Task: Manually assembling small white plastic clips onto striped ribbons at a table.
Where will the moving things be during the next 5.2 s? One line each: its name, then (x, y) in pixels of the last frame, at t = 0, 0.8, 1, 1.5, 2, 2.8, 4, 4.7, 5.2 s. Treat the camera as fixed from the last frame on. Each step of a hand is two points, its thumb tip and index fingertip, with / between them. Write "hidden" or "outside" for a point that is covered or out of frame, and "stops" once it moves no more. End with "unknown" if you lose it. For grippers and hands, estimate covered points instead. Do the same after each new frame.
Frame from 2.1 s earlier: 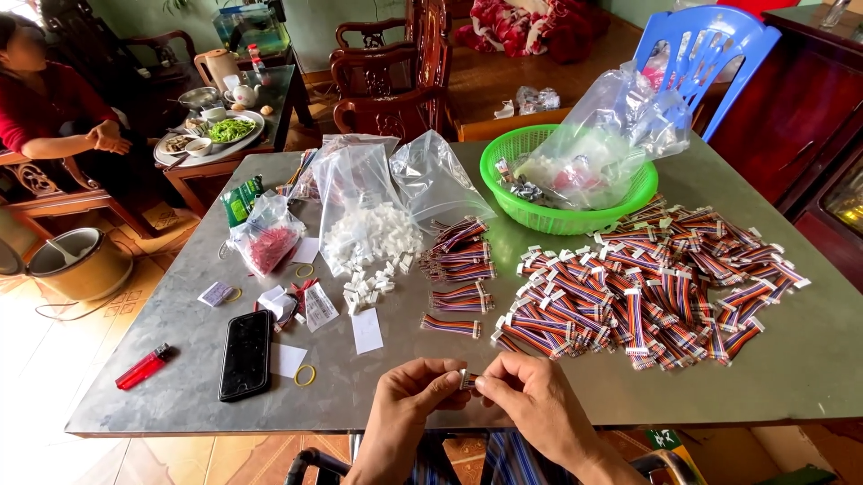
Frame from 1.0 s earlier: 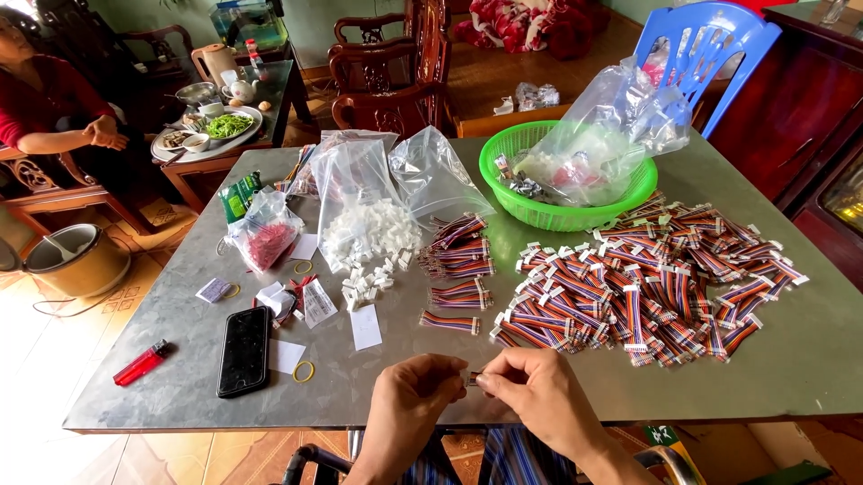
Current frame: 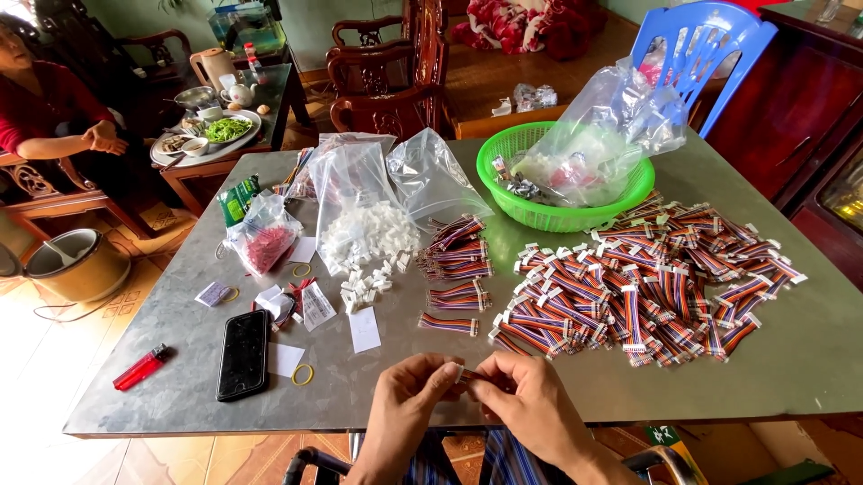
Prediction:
striped ribbon cable: (475, 377) (467, 378) (468, 376) (470, 372) (502, 358) (493, 364) hidden hidden hidden
striped ribbon cable: (448, 323) (448, 323) (448, 323) (448, 323) (449, 323) (411, 339) (481, 364) (480, 409) (486, 412)
small white plastic clip: (460, 373) hidden hidden hidden (491, 351) (482, 357) hidden hidden hidden
left hand: (456, 366)/(465, 370) (455, 365)/(457, 386) (458, 366)/(461, 385) (462, 359)/(461, 385) (476, 345)/(474, 309) (408, 351)/(410, 339) (481, 392)/(462, 349) (471, 375)/(466, 383) (476, 375)/(466, 383)
right hand: (467, 382)/(470, 399) (460, 388)/(463, 393) (464, 383)/(471, 402) (465, 379)/(474, 399) (495, 362)/(497, 381) (489, 369)/(491, 383) (471, 375)/(470, 381) (467, 386)/(470, 405) (472, 387)/(492, 406)

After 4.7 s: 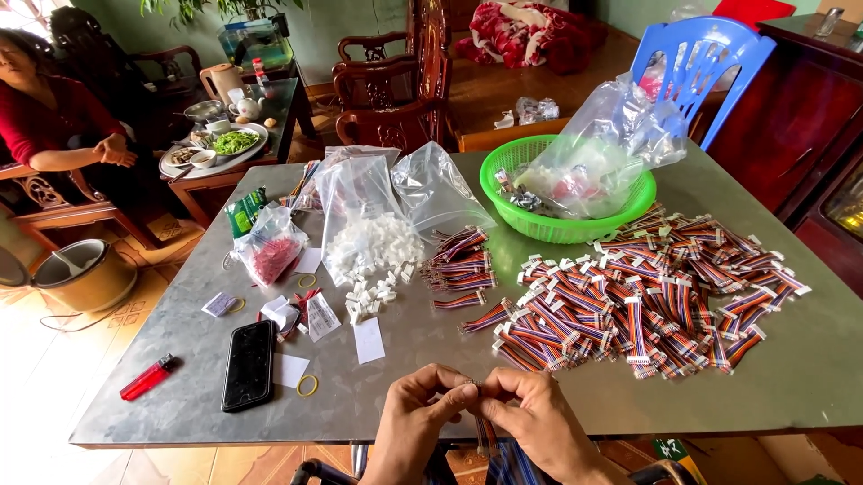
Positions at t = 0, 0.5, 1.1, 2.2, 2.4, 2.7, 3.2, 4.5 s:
striped ribbon cable: (484, 420) (490, 424) (463, 382) (481, 375) (483, 371) (478, 374) (474, 384) (476, 391)
small white plastic clip: hidden hidden hidden hidden hidden (441, 359) (461, 378) (466, 390)
left hand: (475, 386)/(470, 395) (480, 386)/(470, 395) (461, 370)/(453, 385) (353, 319)/(357, 315) (358, 326)/(359, 327) (437, 364)/(443, 357) (456, 375)/(465, 368) (462, 391)/(470, 383)
right hand: (470, 398)/(474, 417) (476, 398)/(496, 418) (468, 385)/(463, 391) (483, 378)/(492, 396) (485, 375)/(493, 394) (481, 379)/(475, 386) (477, 387)/(472, 397) (480, 392)/(481, 406)

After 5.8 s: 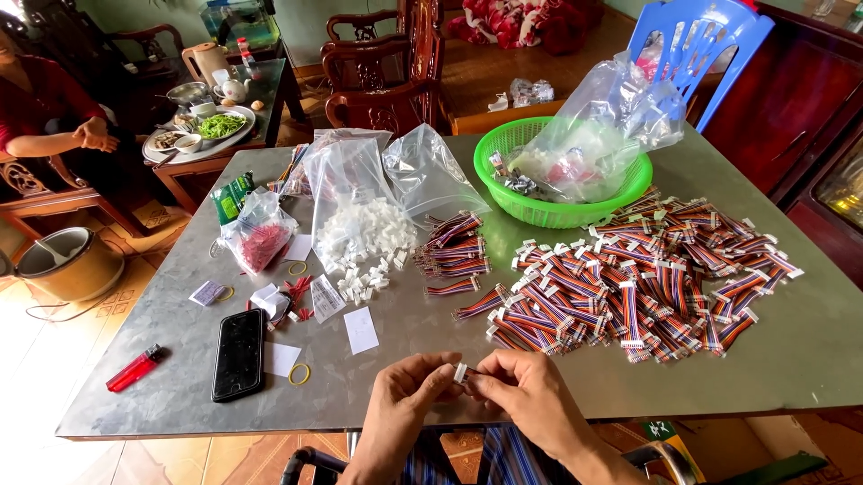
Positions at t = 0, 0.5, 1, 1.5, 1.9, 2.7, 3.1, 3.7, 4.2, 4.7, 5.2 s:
striped ribbon cable: (473, 376) (467, 376) (468, 374) (477, 364) (504, 322) hidden hidden hidden hidden hidden hidden
striped ribbon cable: (479, 304) (479, 304) (479, 304) (479, 304) (473, 296) (457, 320) (468, 317) (469, 354) (475, 379) (467, 408) (477, 411)
left hand: (451, 367)/(464, 360) (459, 372)/(467, 383) (454, 363)/(457, 383) (471, 355)/(466, 378) (450, 305)/(447, 312) (429, 332)/(406, 291) (457, 343)/(444, 323) (466, 377)/(473, 382) (474, 401)/(475, 407) (466, 380)/(460, 379) (470, 376)/(461, 384)
right hand: (470, 380)/(471, 395) (466, 378)/(465, 392) (461, 383)/(471, 400) (475, 375)/(477, 393) (510, 345)/(509, 324) (477, 328)/(479, 326) (471, 341)/(474, 347) (461, 377)/(460, 375) (464, 373)/(466, 383) (451, 387)/(440, 389) (460, 393)/(454, 400)

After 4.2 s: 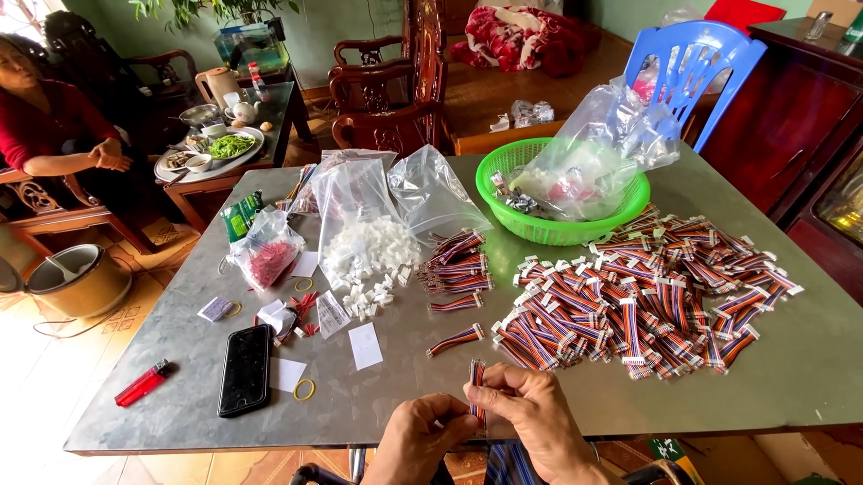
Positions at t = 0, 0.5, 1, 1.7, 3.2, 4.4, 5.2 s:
striped ribbon cable: (477, 396) (469, 425) (479, 428) (473, 380) (472, 382) (473, 395) (473, 391)
left hand: (477, 419)/(477, 425) (468, 397)/(462, 396) (472, 393)/(463, 401) (469, 372)/(468, 380) (461, 390)/(461, 386) (458, 386)/(468, 382) (460, 393)/(467, 382)
right hand: (466, 390)/(469, 400) (453, 404)/(443, 406) (463, 410)/(456, 417) (469, 383)/(473, 397) (477, 383)/(472, 394) (473, 392)/(483, 415) (478, 392)/(477, 404)

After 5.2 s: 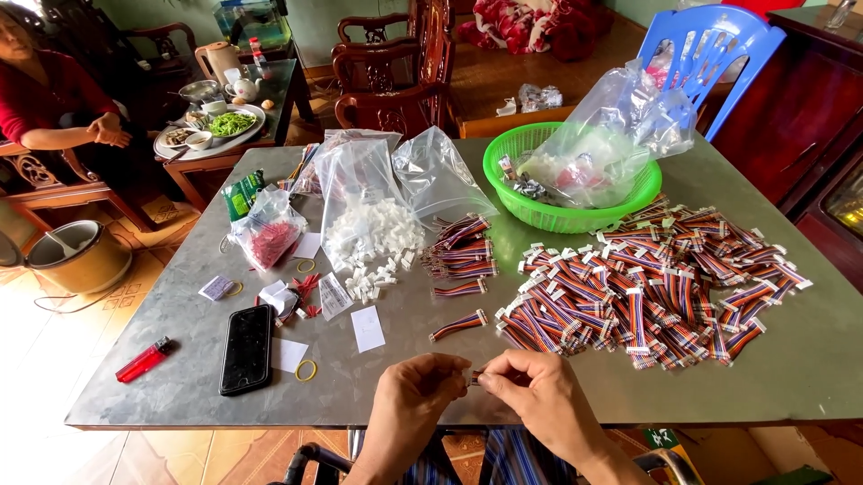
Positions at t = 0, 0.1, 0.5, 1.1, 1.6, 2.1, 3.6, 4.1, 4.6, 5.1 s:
striped ribbon cable: (458, 325) (458, 325) (458, 325) (458, 325) (458, 325) (458, 325) (485, 352) (488, 387) (484, 409) (489, 412)
left hand: (464, 379)/(471, 368) (467, 378)/(473, 369) (466, 380)/(473, 369) (460, 367)/(469, 357) (462, 370)/(470, 385) (459, 365)/(462, 386) (480, 381)/(484, 382) (489, 422)/(486, 424) (474, 370)/(475, 379) (481, 381)/(472, 386)
right hand: (482, 378)/(481, 390) (480, 378)/(483, 397) (481, 387)/(486, 402) (474, 380)/(476, 396) (471, 378)/(472, 394) (468, 382)/(474, 399) (472, 371)/(466, 379) (474, 372)/(476, 383) (468, 383)/(461, 392) (467, 388)/(467, 401)

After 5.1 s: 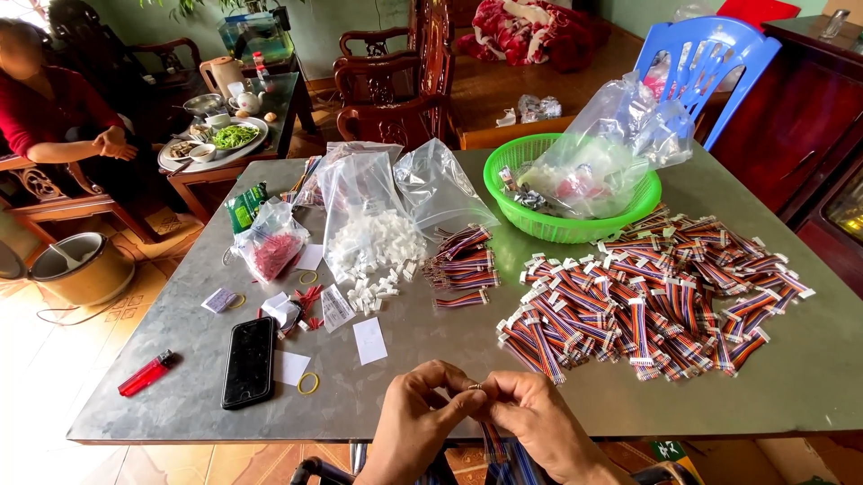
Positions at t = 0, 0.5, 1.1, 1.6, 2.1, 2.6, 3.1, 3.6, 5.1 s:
striped ribbon cable: (489, 426) (471, 381) (472, 379) (488, 373) (484, 381) (484, 382) (486, 390) (491, 391) (480, 390)
small white plastic clip: hidden hidden hidden (459, 350) (470, 374) (471, 379) (473, 387) stops
left hand: (481, 394)/(473, 400) (465, 370)/(465, 378) (391, 294)/(393, 286) (455, 351)/(461, 347) (465, 369)/(476, 360) (466, 373)/(477, 368) (467, 382)/(476, 379) stops
right hand: (467, 401)/(468, 415) (468, 384)/(465, 394) (474, 384)/(480, 398) (491, 376)/(493, 392) (486, 384)/(487, 400) (486, 385)/(491, 402) (485, 391)/(496, 416) (492, 391)/(497, 407) (480, 392)/(480, 408)

